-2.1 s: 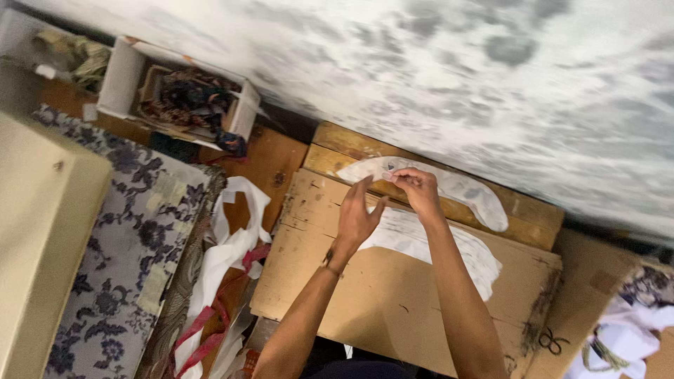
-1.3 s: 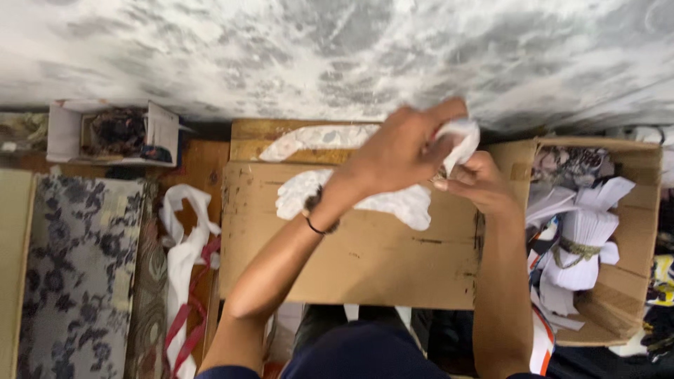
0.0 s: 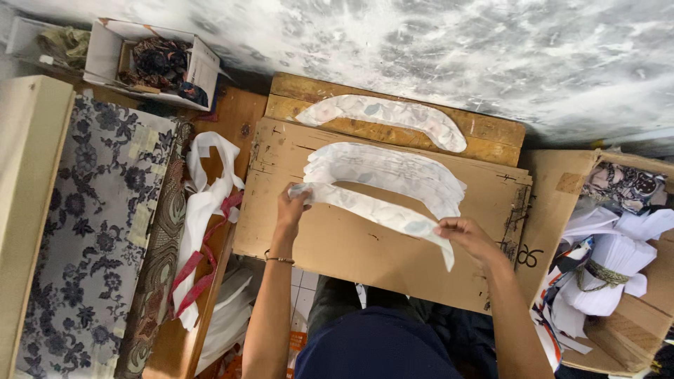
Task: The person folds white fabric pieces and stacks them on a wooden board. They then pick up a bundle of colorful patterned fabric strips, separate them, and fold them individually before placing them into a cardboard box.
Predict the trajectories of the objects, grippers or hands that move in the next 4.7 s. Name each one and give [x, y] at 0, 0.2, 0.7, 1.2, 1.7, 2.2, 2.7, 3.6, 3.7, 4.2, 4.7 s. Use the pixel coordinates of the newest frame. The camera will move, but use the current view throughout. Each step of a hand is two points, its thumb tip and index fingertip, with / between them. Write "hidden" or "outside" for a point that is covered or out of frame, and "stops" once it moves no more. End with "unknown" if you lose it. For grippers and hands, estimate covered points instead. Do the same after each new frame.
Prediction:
pale floral curved collar piece: [381, 212] [386, 201] [393, 195] [392, 197] [391, 191] [394, 163] [425, 157] stops
white interfacing strip: [213, 139] [213, 139] [213, 139] [213, 139] [213, 139] [213, 139] [187, 117] [245, 96] [273, 124] [280, 203] [244, 246]
left hand: [309, 189]/[307, 186] [317, 190]/[315, 188] [320, 186]/[322, 183] [320, 187]/[323, 186] [315, 187]/[316, 191] [255, 179]/[246, 184] [205, 159]/[195, 158] [212, 199]/[217, 198] [232, 196]/[250, 200] [267, 184]/[277, 184] [217, 252]/[231, 242]
right hand: [435, 230]/[437, 237] [439, 210]/[441, 218] [443, 199]/[443, 198] [440, 206]/[440, 203] [442, 215]/[449, 207] [439, 208]/[447, 202] [256, 166]/[265, 161] [256, 111]/[254, 108] [281, 144]/[283, 147] [310, 239]/[312, 227] [269, 231]/[266, 226]

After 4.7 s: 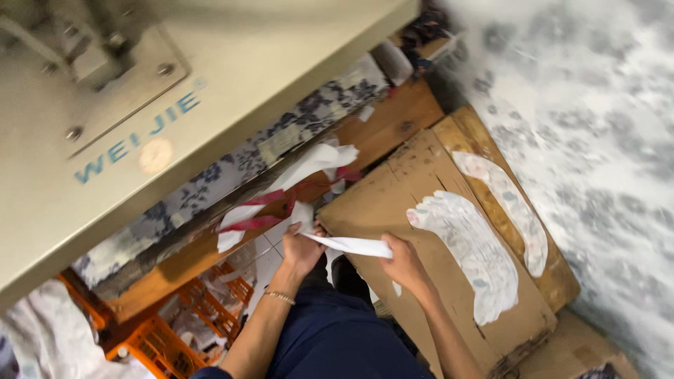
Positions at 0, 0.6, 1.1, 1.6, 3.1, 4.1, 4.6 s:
white interfacing strip: [345, 244] [262, 185] [272, 166] [269, 169] [259, 172] hidden hidden
white curved interfacing strip: hidden hidden hidden hidden [223, 192] [318, 134] [474, 167]
left hand: [299, 220]/[318, 221] [218, 211]/[211, 213] [226, 197]/[216, 197] [223, 196]/[217, 197] [198, 207]/[198, 201] [287, 185]/[276, 180] [318, 178]/[305, 165]
right hand: [382, 252]/[382, 245] [322, 151]/[316, 138] [330, 157]/[326, 128] [307, 162]/[319, 145] [223, 207]/[208, 193] [363, 144]/[360, 136] [617, 219]/[574, 224]

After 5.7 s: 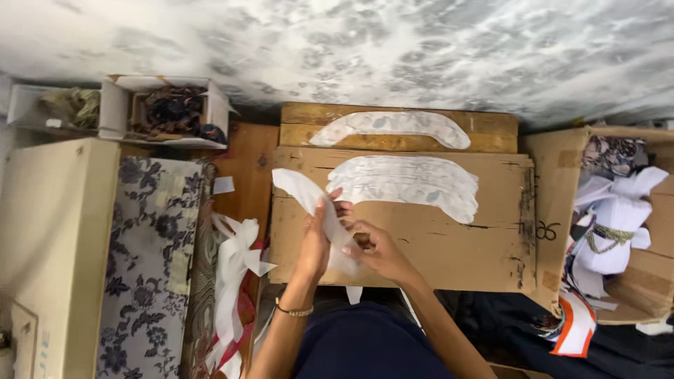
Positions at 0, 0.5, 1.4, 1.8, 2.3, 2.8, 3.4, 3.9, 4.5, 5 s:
white curved interfacing strip: [329, 218] [409, 230] [420, 197] [419, 198] [416, 197] [417, 195] stops
left hand: [321, 201]/[342, 192] [355, 213]/[362, 210] [371, 195]/[364, 188] [368, 196]/[362, 190] [367, 192]/[361, 186] [363, 197]/[356, 192] [359, 198]/[354, 196] [363, 202]/[354, 197] [433, 216]/[422, 194] [425, 213]/[416, 193]
right hand: [347, 252]/[346, 236] [439, 234]/[441, 239] [470, 203]/[471, 199] [467, 204]/[468, 200] [464, 204]/[466, 200] [475, 208]/[475, 202] [477, 212]/[478, 208] [486, 207]/[494, 200] [444, 203]/[446, 195] [452, 199]/[454, 190]

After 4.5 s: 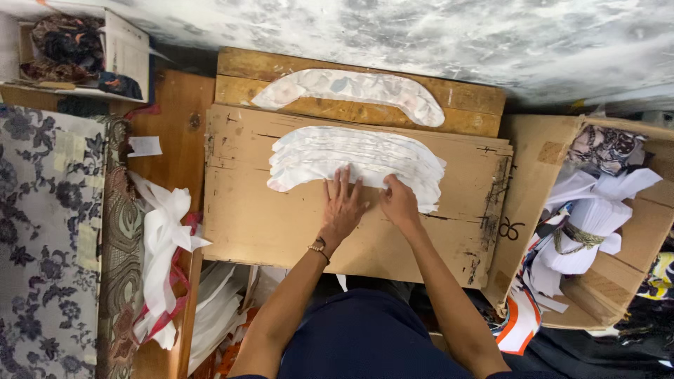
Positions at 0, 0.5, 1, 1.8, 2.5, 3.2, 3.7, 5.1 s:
left hand: [368, 203]/[359, 177] [359, 198]/[353, 175] [343, 177]/[342, 167] [337, 176]/[339, 167] [326, 169]/[324, 154] [325, 171]/[323, 167] [325, 168]/[323, 165] [349, 186]/[350, 171]
right hand: [382, 191]/[386, 182] [392, 188]/[398, 176] [390, 183]/[391, 182] [365, 180]/[365, 166] [359, 181]/[364, 175] [404, 185]/[409, 191] [420, 199]/[420, 190] [421, 193]/[426, 187]

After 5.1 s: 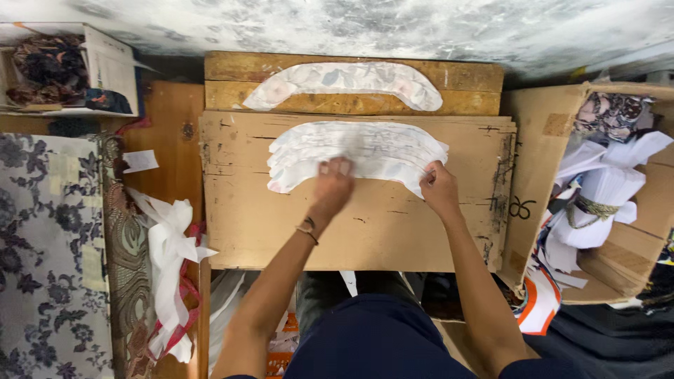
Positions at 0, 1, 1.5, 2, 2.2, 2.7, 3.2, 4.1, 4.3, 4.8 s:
left hand: [348, 177]/[348, 162] [397, 206]/[404, 172] [397, 207]/[405, 173] [396, 208]/[405, 172] [397, 209]/[403, 173] [398, 209]/[402, 173] [396, 210]/[402, 173] [331, 190]/[313, 166] [319, 189]/[299, 172] [288, 184]/[276, 176]
right hand: [423, 178]/[427, 171] [418, 194]/[421, 187] [422, 204]/[426, 187] [411, 210]/[414, 191] [410, 210]/[413, 191] [406, 209]/[416, 185] [409, 212]/[418, 188] [407, 209]/[415, 187] stops

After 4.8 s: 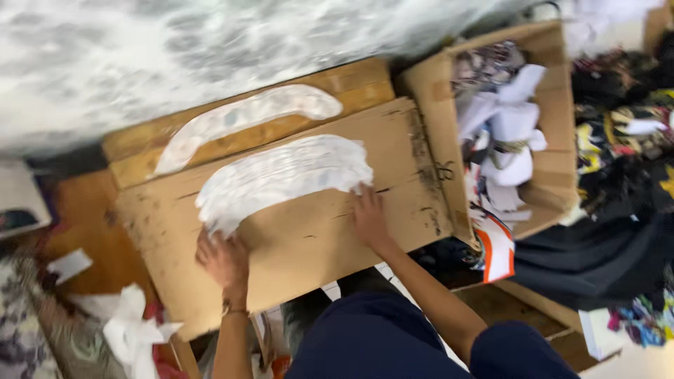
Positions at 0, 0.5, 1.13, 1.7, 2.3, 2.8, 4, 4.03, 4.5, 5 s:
turquoise, yellow and purple patterned strip: hidden outside outside outside outside outside [410, 285] [417, 287] [505, 290] [505, 290]
orange-edged patterned fabric strips: [482, 216] [482, 216] [482, 216] [482, 216] [482, 216] [482, 216] [481, 211] [481, 209] [526, 200] [613, 243]
left hand: [234, 236]/[220, 234] [246, 245]/[211, 242] [286, 266]/[258, 248] [320, 280]/[301, 261] [474, 262]/[447, 231] [440, 314]/[410, 284] [313, 288]/[295, 272] [321, 289]/[303, 273] [441, 262]/[426, 255] [564, 224]/[592, 212]
right hand: [351, 211]/[353, 189] [361, 217]/[365, 191] [387, 258]/[396, 238] [554, 176]/[590, 169] [541, 195]/[544, 190] [640, 307]/[597, 301] [472, 234]/[494, 217] [472, 234]/[493, 217] [529, 224]/[540, 201] [655, 310]/[651, 260]

